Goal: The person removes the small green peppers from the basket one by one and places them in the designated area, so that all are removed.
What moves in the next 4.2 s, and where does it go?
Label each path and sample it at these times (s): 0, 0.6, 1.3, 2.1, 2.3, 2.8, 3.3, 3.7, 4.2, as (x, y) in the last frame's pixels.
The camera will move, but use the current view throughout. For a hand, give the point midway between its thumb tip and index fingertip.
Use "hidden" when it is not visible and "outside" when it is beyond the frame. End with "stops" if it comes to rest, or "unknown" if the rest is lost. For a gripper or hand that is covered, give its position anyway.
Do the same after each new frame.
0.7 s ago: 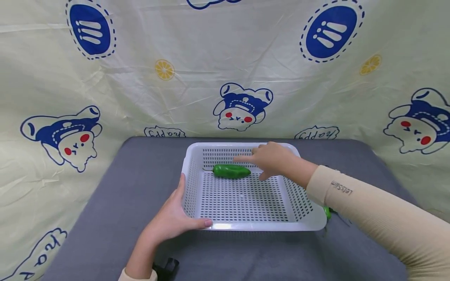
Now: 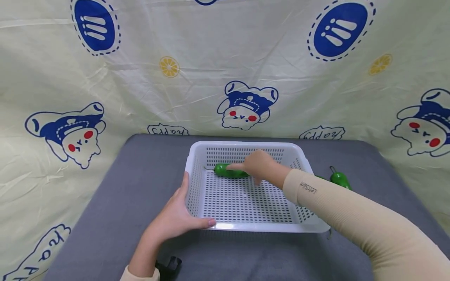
small green pepper: (231, 171) (232, 173) (230, 180) (228, 187) (231, 184) (268, 169) (334, 173) (367, 188) (356, 196)
right hand: (249, 175) (245, 178) (239, 185) (228, 187) (229, 182) (266, 165) (330, 167) (360, 180) (352, 189)

